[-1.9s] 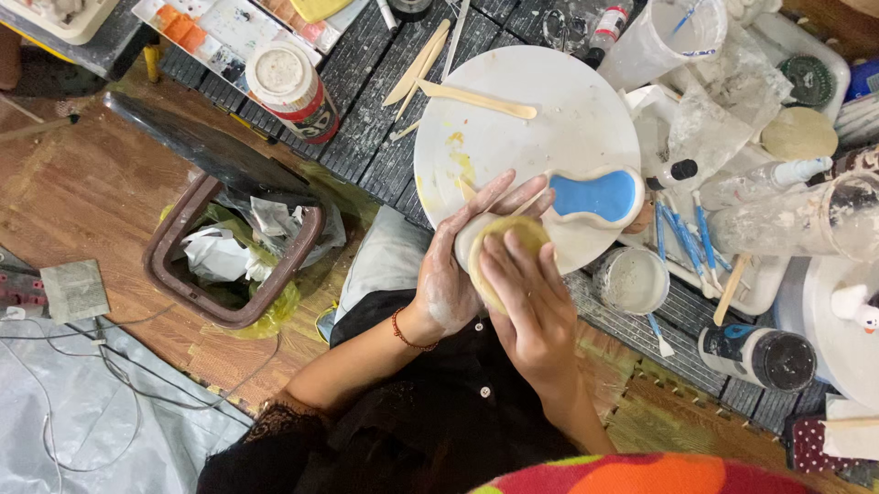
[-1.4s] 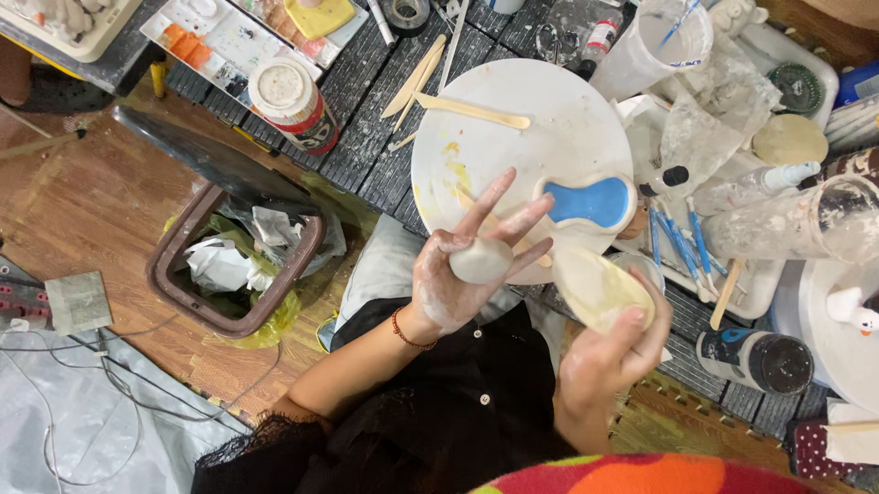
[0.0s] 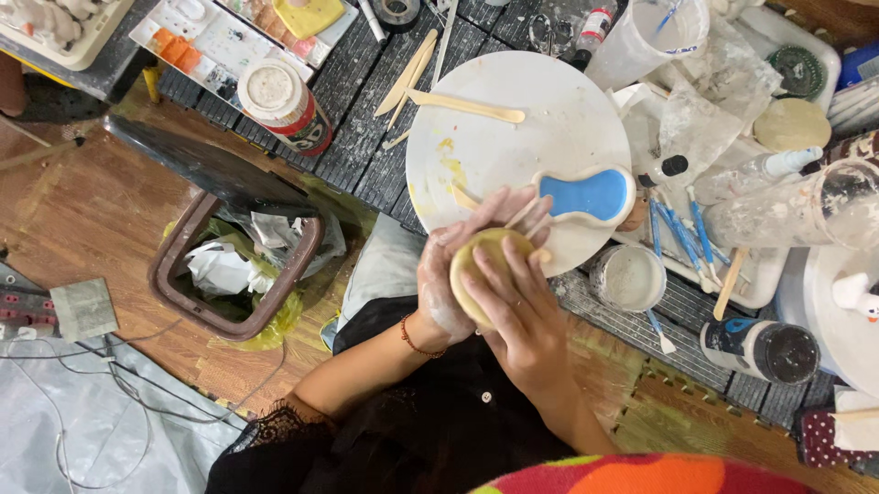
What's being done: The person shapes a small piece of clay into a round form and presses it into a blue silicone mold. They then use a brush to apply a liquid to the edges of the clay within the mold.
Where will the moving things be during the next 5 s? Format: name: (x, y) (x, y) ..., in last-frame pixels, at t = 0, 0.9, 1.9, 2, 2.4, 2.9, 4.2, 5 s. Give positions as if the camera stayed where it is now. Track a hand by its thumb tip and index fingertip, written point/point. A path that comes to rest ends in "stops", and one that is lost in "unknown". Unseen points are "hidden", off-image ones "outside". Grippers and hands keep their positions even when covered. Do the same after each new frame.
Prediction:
round gray clay piece: hidden hidden (471, 257) (467, 254) (432, 235) (448, 246) hidden (567, 280)
round yellow sponge: (492, 274) (489, 273) (574, 267) (564, 240) (523, 188) (499, 178) stops
left hand: (451, 225)/(511, 186) (459, 232)/(525, 196) (433, 212)/(493, 162) (425, 214)/(485, 156) (382, 204)/(419, 127) (402, 203)/(458, 142) (548, 191)/(613, 158) (557, 187)/(642, 160)
right hand: (476, 302)/(475, 271) (468, 303)/(465, 281) (601, 260)/(612, 233) (586, 218)/(606, 190) (545, 165)/(556, 132) (485, 216)/(535, 145) (557, 275)/(639, 136) (784, 325)/(857, 190)

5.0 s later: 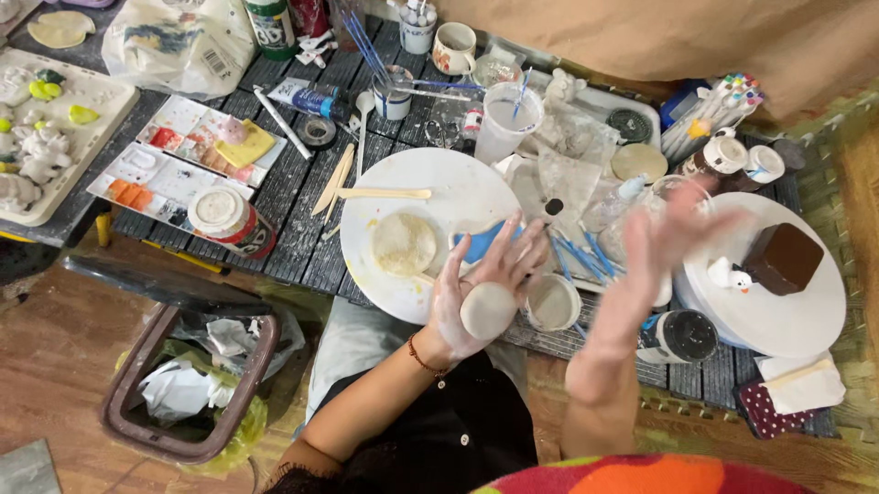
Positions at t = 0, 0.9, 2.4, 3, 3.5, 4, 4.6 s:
round gray clay piece: (488, 310) hidden (466, 280) (490, 311) (483, 294) (481, 282) hidden
left hand: (460, 238)/(520, 211) (431, 232)/(473, 195) (403, 220)/(443, 176) (461, 247)/(512, 197) (449, 234)/(491, 183) (444, 222)/(481, 176) (480, 237)/(513, 196)
right hand: (620, 298)/(638, 202) (437, 245)/(426, 191) (463, 296)/(488, 260) (496, 308)/(547, 228) (601, 253)/(686, 243) (457, 219)/(515, 171) (432, 308)/(462, 227)

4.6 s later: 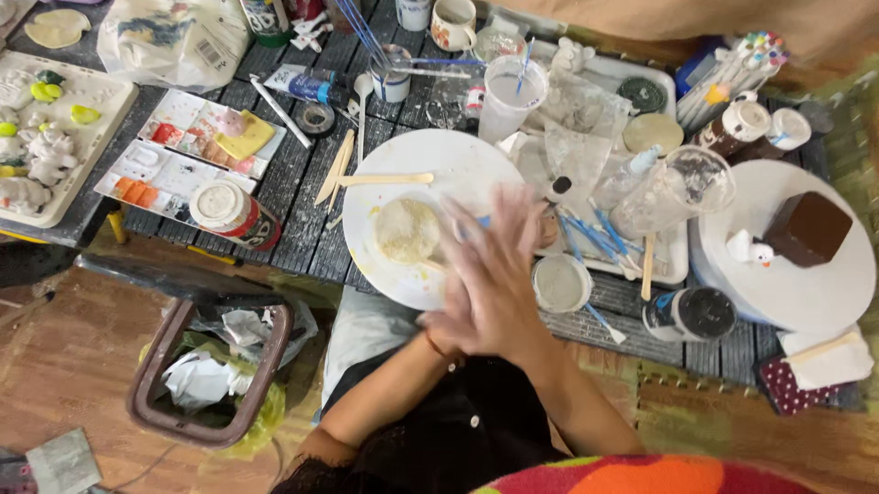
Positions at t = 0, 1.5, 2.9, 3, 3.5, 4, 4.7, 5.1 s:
round gray clay piece: hidden (492, 308) (560, 239) (558, 232) (557, 224) (580, 239) (559, 284) (565, 282)
blue mold with white rim: (503, 241) (503, 241) (503, 241) (503, 241) (514, 226) (516, 230) (499, 224) (528, 189)
left hand: (473, 243)/(507, 197) (442, 233)/(512, 210) (503, 270)/(469, 206) (499, 273)/(474, 208) (499, 262)/(486, 197) (492, 281)/(489, 205) (456, 237)/(466, 191) (526, 252)/(533, 170)
right hand: (427, 318)/(451, 234) (464, 242)/(513, 201) (554, 242)/(565, 224) (548, 231)/(558, 215) (556, 219)/(559, 205) (590, 238)/(579, 224) (571, 281)/(551, 266) (573, 282)/(569, 268)

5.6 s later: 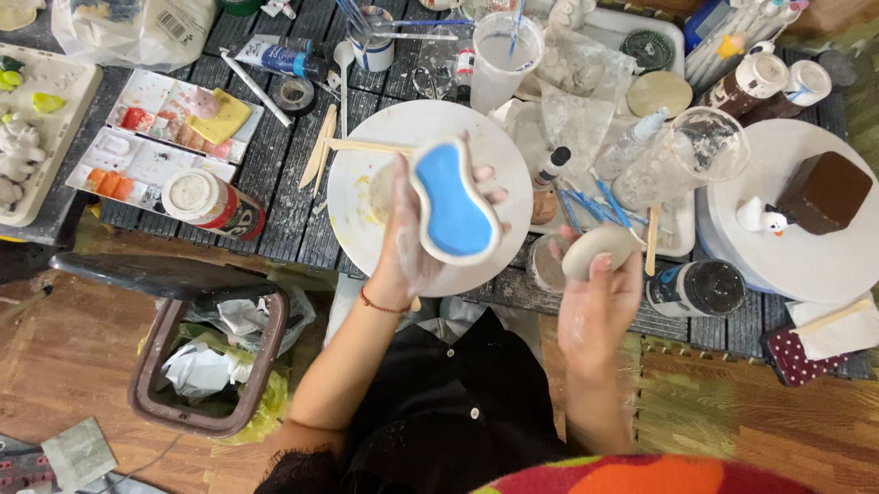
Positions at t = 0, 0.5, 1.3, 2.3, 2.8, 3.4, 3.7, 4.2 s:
round gray clay piece: (597, 252) (556, 232) (543, 239) (520, 230) (507, 229) (503, 236) (530, 224) (521, 232)
blue mold with white rim: (452, 202) (480, 244) (490, 252) (473, 254) (473, 250) (469, 251) (474, 255) (478, 255)
left hand: (391, 155)/(463, 133) (435, 199)/(501, 196) (450, 216)/(497, 210) (429, 230)/(459, 218) (424, 225)/(466, 202) (418, 223)/(465, 200) (427, 221)/(470, 198) (433, 223)/(469, 198)
right hand: (604, 254)/(604, 228) (561, 225)/(563, 202) (541, 230)/(542, 214) (512, 223)/(506, 217) (527, 209)/(504, 200) (519, 256)/(506, 222) (560, 220)/(545, 208) (550, 220)/(531, 204)

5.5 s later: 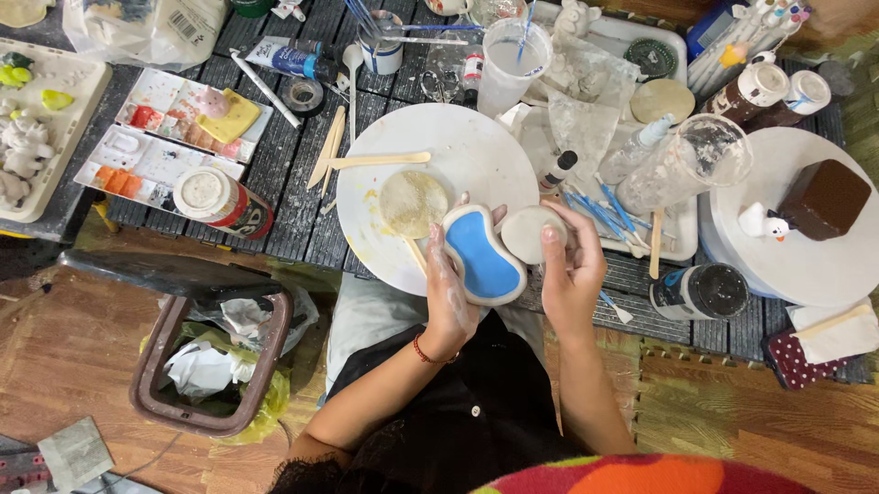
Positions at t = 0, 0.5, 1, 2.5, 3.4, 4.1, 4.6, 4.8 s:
round gray clay piece: (533, 235) (527, 229) (508, 230) (517, 220) (517, 227) (517, 231) stops
left hand: (433, 226)/(467, 195) (441, 232)/(470, 207) (427, 258)/(446, 235) (439, 233)/(466, 216) (475, 211)/(480, 185) (488, 228)/(476, 181) (489, 308)/(485, 192) (487, 308)/(477, 183)
right hand: (546, 230)/(549, 207) (539, 223)/(537, 200) (521, 223)/(514, 203) (544, 207)/(525, 198) (539, 223)/(531, 214) (538, 230)/(532, 214) (525, 272)/(526, 217) (526, 269)/(522, 214)

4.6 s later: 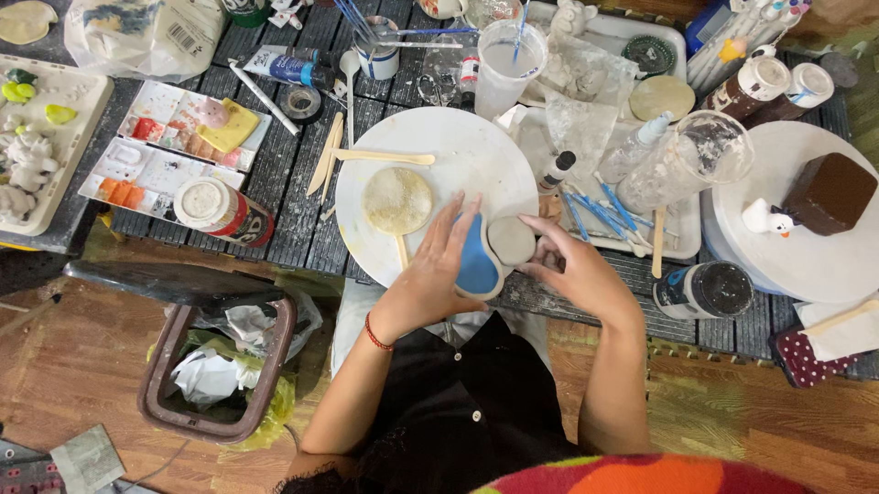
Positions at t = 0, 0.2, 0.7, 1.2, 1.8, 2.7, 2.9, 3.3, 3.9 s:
round gray clay piece: (511, 240) (510, 240) (511, 237) (518, 208) (520, 177) (534, 189) (494, 265) hidden hidden
blue mold with white rim: (477, 257) (474, 253) (477, 251) (502, 240) (513, 222) (494, 251) stops
white round turntable: (437, 203) (437, 203) (437, 203) (438, 203) (439, 206) (428, 219) stops
left hand: (486, 313)/(477, 197) (483, 313)/(470, 189) (488, 310)/(469, 184) (523, 284)/(484, 182) (524, 259)/(479, 180) (525, 251)/(468, 173) (449, 218)/(528, 167) (512, 290)/(538, 235) (430, 227)/(465, 160)
right hand: (522, 275)/(521, 220) (522, 273)/(517, 218) (525, 269)/(517, 216) (535, 207)/(525, 179) (539, 185)/(543, 162) (550, 183)/(549, 160) (518, 247)/(517, 223) (506, 282)/(568, 199) (819, 439)/(786, 241)

